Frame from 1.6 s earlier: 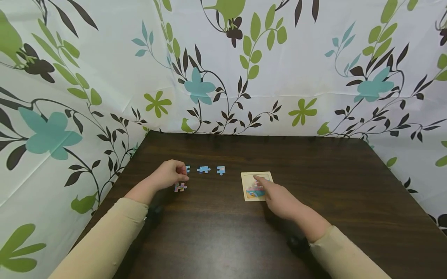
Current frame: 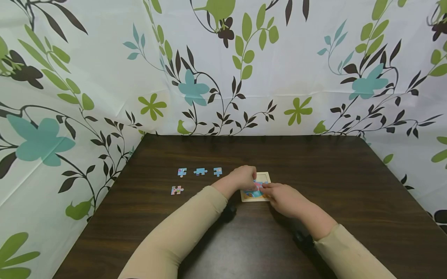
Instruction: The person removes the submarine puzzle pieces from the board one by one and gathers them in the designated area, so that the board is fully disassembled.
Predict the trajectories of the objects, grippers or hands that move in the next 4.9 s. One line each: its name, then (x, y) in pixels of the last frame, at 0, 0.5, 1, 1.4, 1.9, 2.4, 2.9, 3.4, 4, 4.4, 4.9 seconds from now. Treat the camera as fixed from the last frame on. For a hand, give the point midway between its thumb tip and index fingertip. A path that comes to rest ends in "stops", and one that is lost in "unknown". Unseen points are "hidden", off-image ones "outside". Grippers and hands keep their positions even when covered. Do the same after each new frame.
pink puzzle centre piece with two tabs: (258, 186) (258, 186) (258, 186) (258, 185) (258, 185) (256, 186) (255, 182) (250, 180) (231, 183) (216, 185) (201, 190)
left hand: (255, 186) (254, 186) (253, 185) (254, 186) (254, 185) (252, 183) (256, 181) (251, 180) (227, 177) (212, 181) (197, 184)

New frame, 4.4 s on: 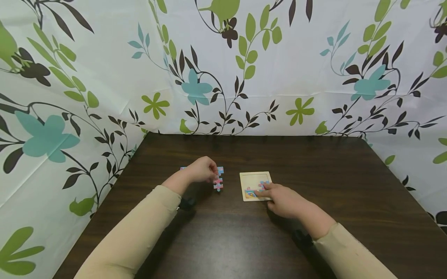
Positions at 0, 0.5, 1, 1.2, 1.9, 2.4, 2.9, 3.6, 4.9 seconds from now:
pink puzzle centre piece with two tabs: (218, 184) (203, 188) (199, 188) stops
left hand: (214, 180) (199, 183) (195, 184) (195, 184) (199, 183) (219, 184) (246, 182) (263, 185) (264, 186)

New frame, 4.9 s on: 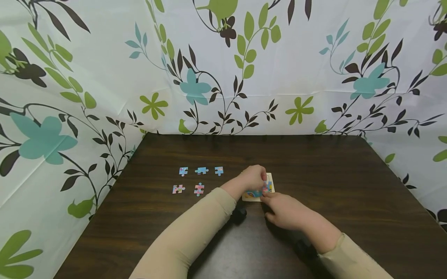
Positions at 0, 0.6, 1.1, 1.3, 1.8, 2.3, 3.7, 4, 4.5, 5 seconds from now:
pink, blue and yellow puzzle edge piece: (268, 185) (269, 185) (268, 185) (268, 185) (263, 181) (250, 179) (216, 189) stops
left hand: (264, 186) (263, 185) (264, 186) (263, 184) (259, 180) (246, 177) (213, 188) (213, 188) (221, 188) (246, 190)

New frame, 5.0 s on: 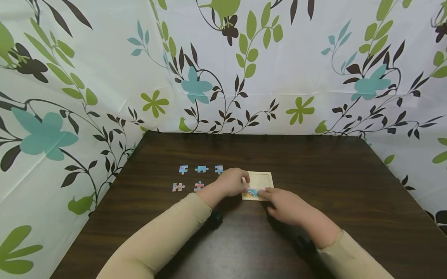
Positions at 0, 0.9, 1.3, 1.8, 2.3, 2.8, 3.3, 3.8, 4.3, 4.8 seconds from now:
teal and orange puzzle corner piece: (250, 192) (251, 193) (251, 192) (250, 190) (247, 188) (221, 189) (192, 197) (173, 205) stops
left hand: (246, 189) (247, 193) (247, 193) (249, 190) (245, 186) (218, 187) (186, 193) (168, 202) (166, 203) (173, 198)

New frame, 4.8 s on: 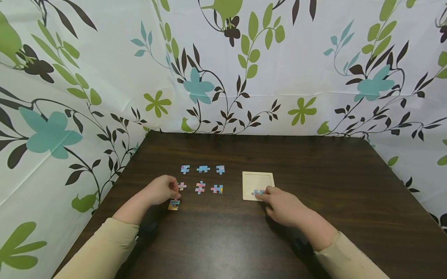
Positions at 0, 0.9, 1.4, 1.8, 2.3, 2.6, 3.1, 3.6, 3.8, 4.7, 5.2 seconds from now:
teal puzzle edge piece with sandy strip: (258, 192) (258, 192) (258, 192) (261, 194) (261, 193) (262, 192) (254, 190) (217, 189) (206, 189) (194, 207) (194, 208)
left hand: (174, 197) (248, 193) (257, 197) (256, 197) (256, 194) (254, 192) (249, 189) (213, 188) (202, 188) (189, 204) (204, 199)
right hand: (261, 201) (266, 192) (267, 192) (267, 192) (266, 192) (266, 192) (266, 194) (266, 193) (266, 193) (266, 193) (267, 189)

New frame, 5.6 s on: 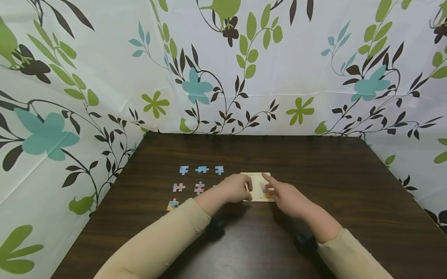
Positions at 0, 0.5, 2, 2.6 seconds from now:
yellow-orange puzzle corner piece: (267, 195) (270, 194) (256, 189) (219, 206)
left hand: (249, 197) (266, 194) (254, 184) (218, 200)

